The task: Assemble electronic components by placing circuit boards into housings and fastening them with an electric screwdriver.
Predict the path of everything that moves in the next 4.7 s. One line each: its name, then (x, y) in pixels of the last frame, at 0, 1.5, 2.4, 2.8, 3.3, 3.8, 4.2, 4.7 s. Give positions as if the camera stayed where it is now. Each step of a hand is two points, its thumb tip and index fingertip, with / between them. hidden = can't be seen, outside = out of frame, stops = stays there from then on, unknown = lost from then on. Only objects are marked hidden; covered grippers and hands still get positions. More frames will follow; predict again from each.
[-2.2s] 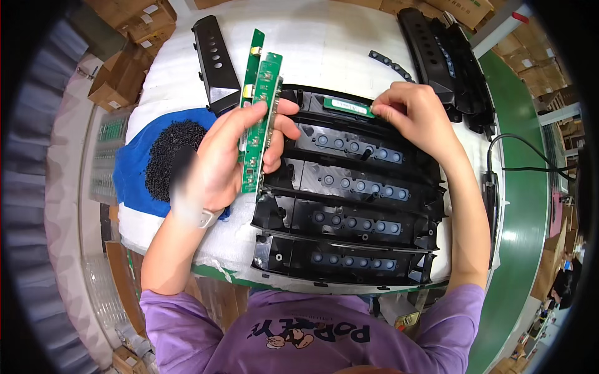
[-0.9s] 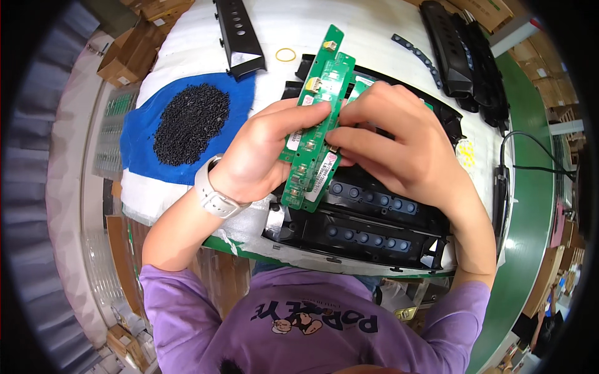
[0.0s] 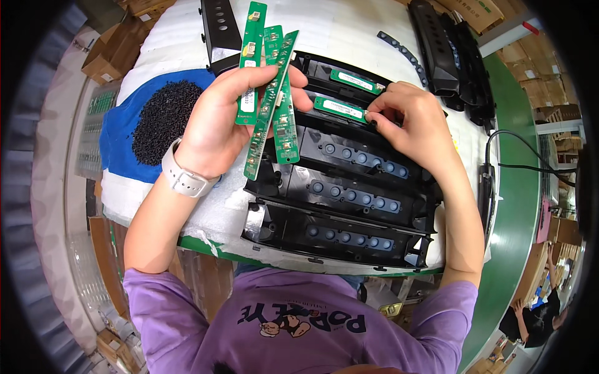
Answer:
green circuit board: (270, 105) (305, 133) (369, 150) (374, 156) (374, 158) hidden hidden hidden
green circuit board: (283, 98) (318, 168) (274, 99) (283, 110) (292, 112) (312, 127) (332, 153) (335, 183)
green circuit board: (250, 64) hidden (242, 54) (247, 59) (258, 61) (209, 150) (249, 191) (249, 150)
left hand: (269, 62)/(300, 78) (317, 87)/(360, 122) (272, 61)/(306, 84) (272, 63)/(311, 91) (289, 68)/(324, 97) (289, 144)/(373, 143) (328, 193)/(393, 126) (320, 151)/(335, 95)
right hand: (376, 115)/(379, 112) (341, 148)/(322, 127) (383, 148)/(387, 148) (388, 155)/(390, 153) (388, 156)/(390, 153) (365, 165)/(353, 144) (368, 189)/(352, 167) (357, 196)/(356, 151)

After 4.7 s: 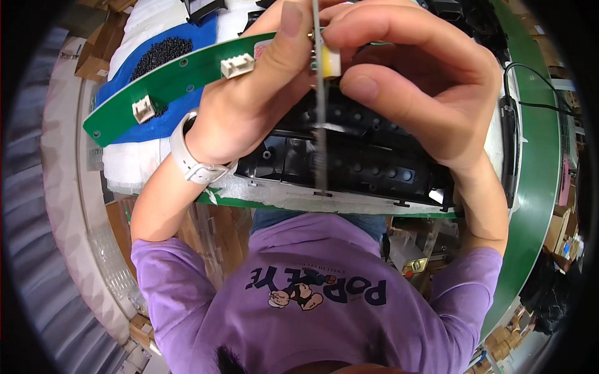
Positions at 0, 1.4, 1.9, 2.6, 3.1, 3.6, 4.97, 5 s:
green circuit board: (320, 75) (367, 120) stops
green circuit board: (220, 64) (199, 12) (206, 13) (284, 38) (322, 78) (385, 167) (366, 166) (365, 165)
left hand: (284, 26)/(316, 6) (211, 3)/(258, 17) outside (312, 74)/(335, 83) (347, 114)/(342, 134) (325, 30)/(323, 25) (308, 18)/(315, 25) (308, 17)/(315, 24)
right hand: (348, 81)/(331, 24) (383, 116)/(389, 113) (381, 112)/(389, 112) (336, 24)/outside (370, 79)/(343, 45) (403, 170)/(409, 161) (385, 168)/(384, 161) (385, 167)/(384, 161)

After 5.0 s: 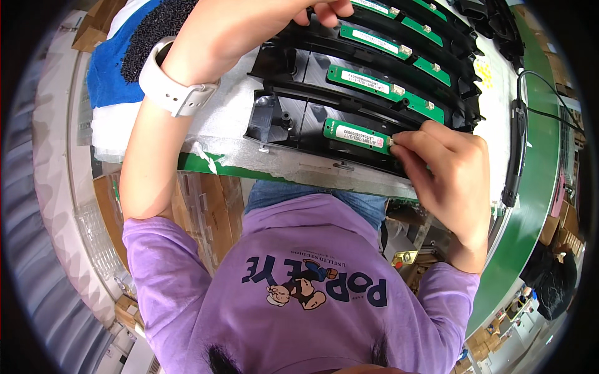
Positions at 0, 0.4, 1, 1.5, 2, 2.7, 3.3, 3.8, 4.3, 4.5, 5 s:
black electric screwdriver: (517, 150) (517, 150) (517, 150) (517, 150) (517, 136) (568, 159) hidden hidden hidden hidden hidden
handful of small black screws: hidden hidden (170, 30) (150, 22) hidden hidden outside outside outside outside outside
left hand: outside (102, 14)/(121, 0) (171, 26)/(163, 23) (154, 15)/(152, 14) outside/(147, 10) outside outside outside outside outside outside
right hand: (407, 150)/(408, 143) (431, 153)/(429, 135) (427, 151)/(427, 138) (507, 127)/(507, 125) (508, 130)/(519, 132) unknown

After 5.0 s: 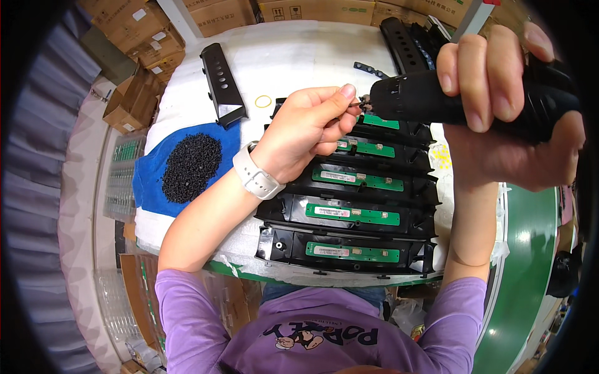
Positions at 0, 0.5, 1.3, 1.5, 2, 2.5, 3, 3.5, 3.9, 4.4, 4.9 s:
black electric screwdriver: (475, 97) (467, 71) (418, 62) (423, 57) (407, 63) (446, 58) (440, 80) (485, 77) (489, 79) (486, 78) (475, 78)
handful of small black screws: (352, 105) hidden hidden hidden hidden hidden (340, 127) hidden hidden hidden hidden
left hand: (351, 86)/(354, 113) (330, 74)/(344, 100) (338, 115)/(346, 113) (338, 116)/(345, 115) (339, 114)/(346, 114) (307, 68)/(327, 76) (339, 87)/(366, 97) (353, 98)/(370, 108) (344, 101)/(362, 114) (369, 123)/(373, 119) (365, 127)/(367, 119)

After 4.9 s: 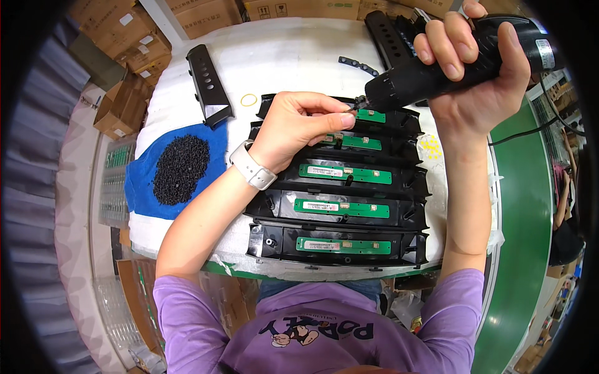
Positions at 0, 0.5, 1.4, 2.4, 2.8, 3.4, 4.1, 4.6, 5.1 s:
black electric screwdriver: (454, 64) (387, 41) (356, 39) (431, 61) (438, 54) (426, 58) (453, 68) (456, 82) (454, 90)
handful of small black screws: hidden hidden hidden (327, 124) hidden hidden hidden (342, 133) (343, 135)
left hand: (349, 119)/(351, 112) (256, 85)/(270, 87) (288, 91)/(302, 104) (320, 127)/(327, 115) (288, 100)/(304, 98) (290, 101)/(304, 103) (309, 104)/(315, 105) (335, 129)/(336, 134) (337, 135)/(341, 139)
right hand: (512, 32)/(468, 7) (382, 21)/(371, 18) (314, 45)/(319, 46) (481, 18)/outside (448, 30)/(433, 26) (411, 30)/(411, 40) (478, 54)/(457, 45) (531, 55)/(481, 17) (524, 55)/(468, 20)

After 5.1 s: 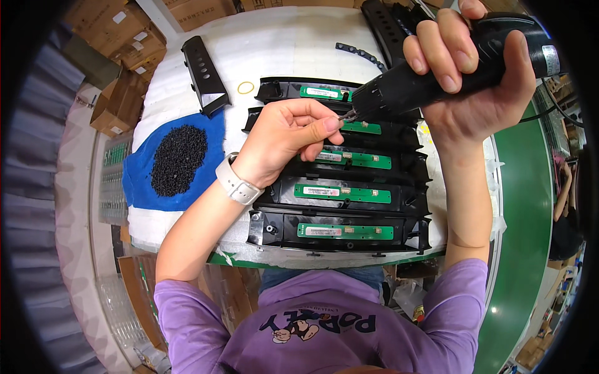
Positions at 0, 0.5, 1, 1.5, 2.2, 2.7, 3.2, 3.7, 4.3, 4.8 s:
black electric screwdriver: (451, 69) (360, 16) (300, 15) (289, 23) (431, 55) (425, 64) (422, 60) (399, 58) (381, 59) (430, 78)
handful of small black screws: (341, 119) hidden hidden hidden (323, 100) (325, 108) (331, 119) hidden hidden hidden
left hand: (335, 119)/(338, 123) (261, 73)/(276, 72) (250, 62)/(271, 68) (263, 70)/(278, 72) (315, 95)/(320, 102) (319, 103)/(322, 115) (329, 115)/(331, 127) (323, 132)/(322, 122) (322, 126)/(320, 126) (308, 82)/(349, 104)
right hand: (520, 36)/(462, 0) outside (263, 3)/(274, 17) (252, 21)/(268, 31) (505, 19)/outside (513, 36)/outside (468, 0)/outside (379, 23)/(366, 23) (340, 63)/(342, 62) (524, 71)/(459, 18)

